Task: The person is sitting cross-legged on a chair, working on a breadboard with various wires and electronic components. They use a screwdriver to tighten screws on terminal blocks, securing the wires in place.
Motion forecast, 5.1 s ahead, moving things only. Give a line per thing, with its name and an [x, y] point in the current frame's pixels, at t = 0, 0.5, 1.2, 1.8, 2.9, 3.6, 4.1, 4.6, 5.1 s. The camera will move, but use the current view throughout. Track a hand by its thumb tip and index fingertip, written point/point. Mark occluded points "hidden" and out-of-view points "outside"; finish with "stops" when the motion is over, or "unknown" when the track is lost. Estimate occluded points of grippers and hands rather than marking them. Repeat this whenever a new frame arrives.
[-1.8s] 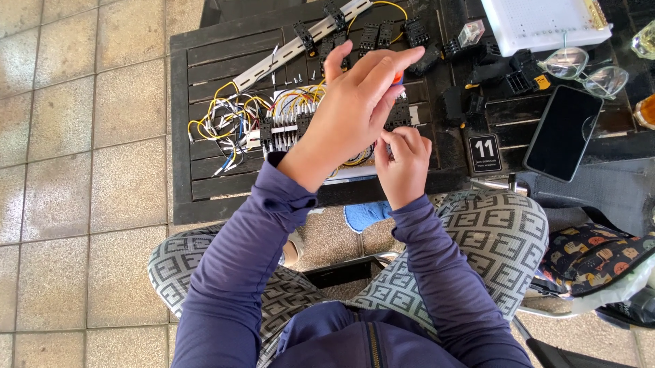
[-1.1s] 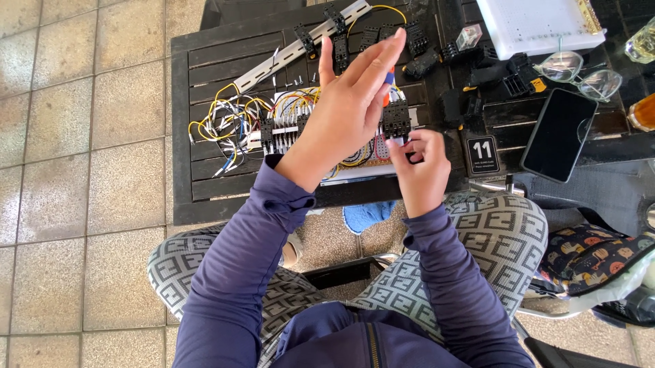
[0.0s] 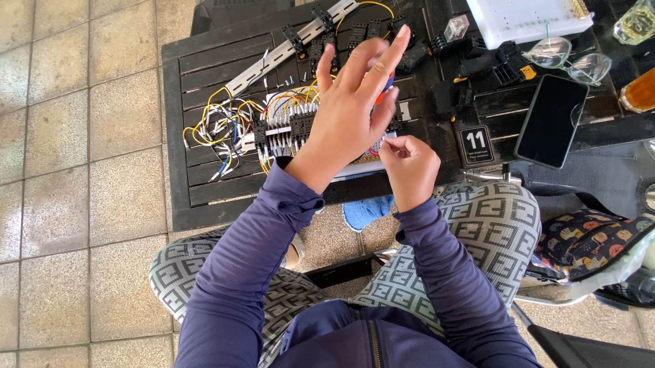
blue and orange screwdriver: [386, 88] [382, 76] [382, 82] [384, 86] [379, 94] [386, 97] [389, 102] [397, 92] [351, 103]
left hand: [387, 88]/[403, 39] [393, 76]/[395, 37] [375, 87]/[395, 33] [377, 93]/[397, 46] [381, 96]/[384, 57] [373, 105]/[404, 61] [402, 98]/[411, 72] [393, 95]/[413, 63] [327, 97]/[309, 62]
right hand: [387, 145]/[384, 146] [386, 147]/[384, 151] [383, 146]/[381, 148] [383, 147]/[382, 150] [385, 144]/[389, 138] [382, 139]/[400, 129] stops

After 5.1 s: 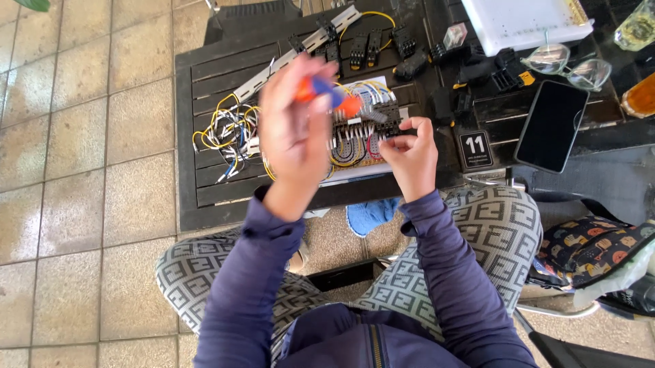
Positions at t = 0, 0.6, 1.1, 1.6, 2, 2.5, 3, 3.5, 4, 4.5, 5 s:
blue and orange screwdriver: [343, 103] [175, 188] [174, 190] [172, 190] [157, 191] [168, 189] [169, 188] [168, 189] [167, 191] [285, 218] [343, 205]
yellow wire with white ferrules: hidden hidden hidden hidden hidden hidden hidden [225, 142] [213, 118] [306, 206] [371, 197]
left hand: [320, 98]/[302, 65] [137, 198]/[124, 192] [133, 199]/[119, 192] [131, 202]/[116, 197] [124, 206]/[114, 203] [132, 201]/[130, 194] [135, 201]/[132, 194] [130, 201]/[128, 193] [132, 203]/[128, 195] [305, 211]/[308, 198] [367, 195]/[366, 207]
right hand: [380, 143]/[402, 131] [372, 148]/[375, 150] [382, 154]/[377, 151] [372, 151]/[371, 147] [228, 176]/[219, 170] [201, 141]/[204, 134] [202, 140]/[194, 134] [222, 149]/[225, 140] [217, 123]/[217, 120] [322, 214]/[320, 206] [368, 179]/[369, 176]

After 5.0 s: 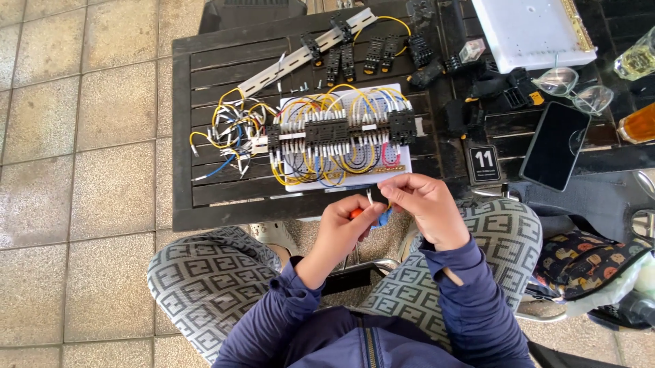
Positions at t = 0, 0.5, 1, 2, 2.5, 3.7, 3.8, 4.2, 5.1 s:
blue and orange screwdriver: [355, 215] [382, 191] [344, 225] [340, 224] [341, 223] [335, 218] [343, 197] [375, 129] [406, 106]
yellow wire with white ferrules: [385, 209] [404, 182] [403, 160] [409, 166] [416, 158] stops
left hand: [380, 206]/[378, 218] [403, 186]/[404, 188] [362, 217]/[366, 208] [358, 215]/[362, 208] [360, 219]/[361, 206] [331, 210]/[330, 179] [336, 190]/[331, 154] [371, 127]/[361, 94] [416, 108]/[427, 79]
right hand: [383, 190]/[382, 186] [396, 168]/[398, 169] [397, 154]/[398, 149] [397, 150]/[397, 146] [391, 150]/[397, 146] [395, 151]/[394, 152] [394, 150]/[393, 152] [397, 149]/[395, 151] [398, 147]/[394, 158]

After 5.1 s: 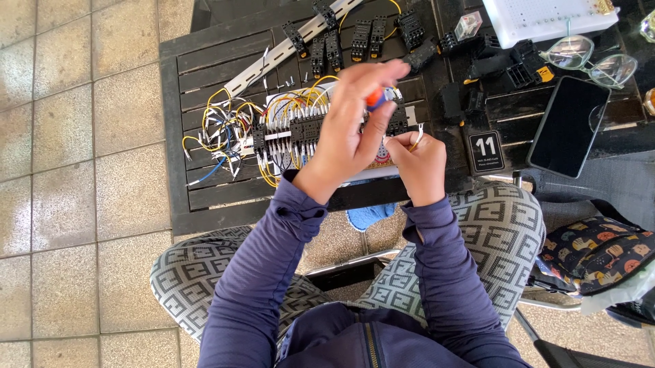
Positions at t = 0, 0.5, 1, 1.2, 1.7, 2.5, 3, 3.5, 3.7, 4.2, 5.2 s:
blue and orange screwdriver: [378, 101] [395, 100] [388, 95] [389, 103] [381, 105] [387, 95] [390, 100] hidden hidden hidden [394, 108]
yellow wire with white ferrules: [411, 149] [413, 147] [410, 147] [411, 148] [412, 147] [396, 158] [395, 159] hidden hidden hidden [386, 155]
left hand: [390, 102]/[397, 70] [421, 94]/[401, 76] [385, 104]/[401, 58] [399, 98]/[404, 69] [384, 105]/[399, 65] [393, 96]/[399, 55] [394, 100]/[408, 65] [395, 113]/[414, 77] [394, 114]/[419, 80] [398, 116]/[424, 83] [392, 112]/[413, 74]
right hand: [389, 140]/[386, 151] [390, 142]/[386, 154] [384, 136]/[398, 134] [387, 139]/[400, 133] [387, 138]/[402, 134] [406, 143]/[406, 145] [402, 144]/[403, 149] [400, 146]/[401, 153] [397, 144]/[399, 153] [391, 142]/[396, 156] [395, 146]/[399, 153]

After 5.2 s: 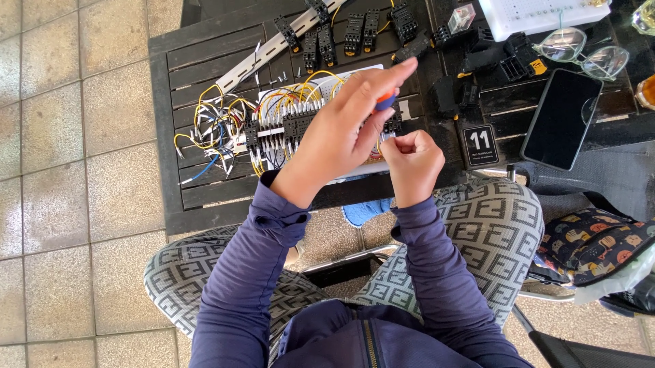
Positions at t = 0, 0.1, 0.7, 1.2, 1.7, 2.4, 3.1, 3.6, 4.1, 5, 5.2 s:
blue and orange screwdriver: [386, 102] [376, 93] [400, 111] [402, 111] [396, 106] [395, 108] [396, 107] [393, 108] [393, 109] [390, 99] [399, 90]
left hand: [384, 107]/[405, 67] [387, 97]/[390, 55] [403, 113]/[418, 83] [404, 114]/[422, 84] [400, 108]/[413, 76] [398, 109]/[412, 78] [398, 108]/[415, 78] [396, 110]/[411, 78] [395, 111]/[410, 80] [399, 104]/[407, 64] [410, 92]/[420, 58]
right hand: [389, 142]/[393, 148] [387, 142]/[392, 149] [390, 141]/[394, 154] [391, 136]/[395, 154] [387, 142]/[391, 149] [389, 141]/[393, 150] [389, 142]/[391, 147] [388, 139]/[391, 143] [389, 137]/[389, 145] [389, 137]/[389, 134] [389, 140]/[404, 125]

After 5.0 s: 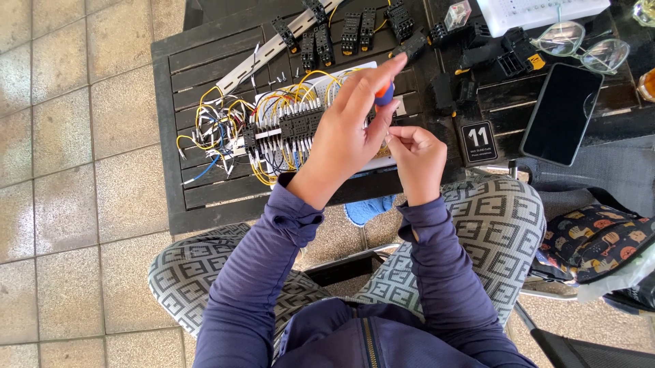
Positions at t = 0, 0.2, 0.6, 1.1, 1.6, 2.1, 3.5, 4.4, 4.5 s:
blue and orange screwdriver: [385, 96] [394, 87] [399, 91] [389, 102] [209, 138] [92, 194] [108, 191] [133, 193] [159, 214]
yellow wire with white ferrules: hidden hidden hidden hidden hidden hidden [206, 97] [158, 101] [183, 129]
left hand: [394, 101]/[400, 61] [405, 89]/[412, 54] [400, 90]/[417, 54] [380, 98]/[412, 60] [167, 142]/[136, 127] [64, 211]/[66, 202] [83, 212]/[87, 196] [92, 202]/[87, 185] [125, 187]/[114, 191]
right hand: [388, 135]/[388, 132] [388, 138]/[403, 123] [388, 138]/[396, 120] [387, 136]/[395, 119] [388, 142]/[399, 120] [315, 162]/[323, 151] [205, 99]/[221, 100] [177, 110]/[180, 103] [202, 139]/[208, 133]

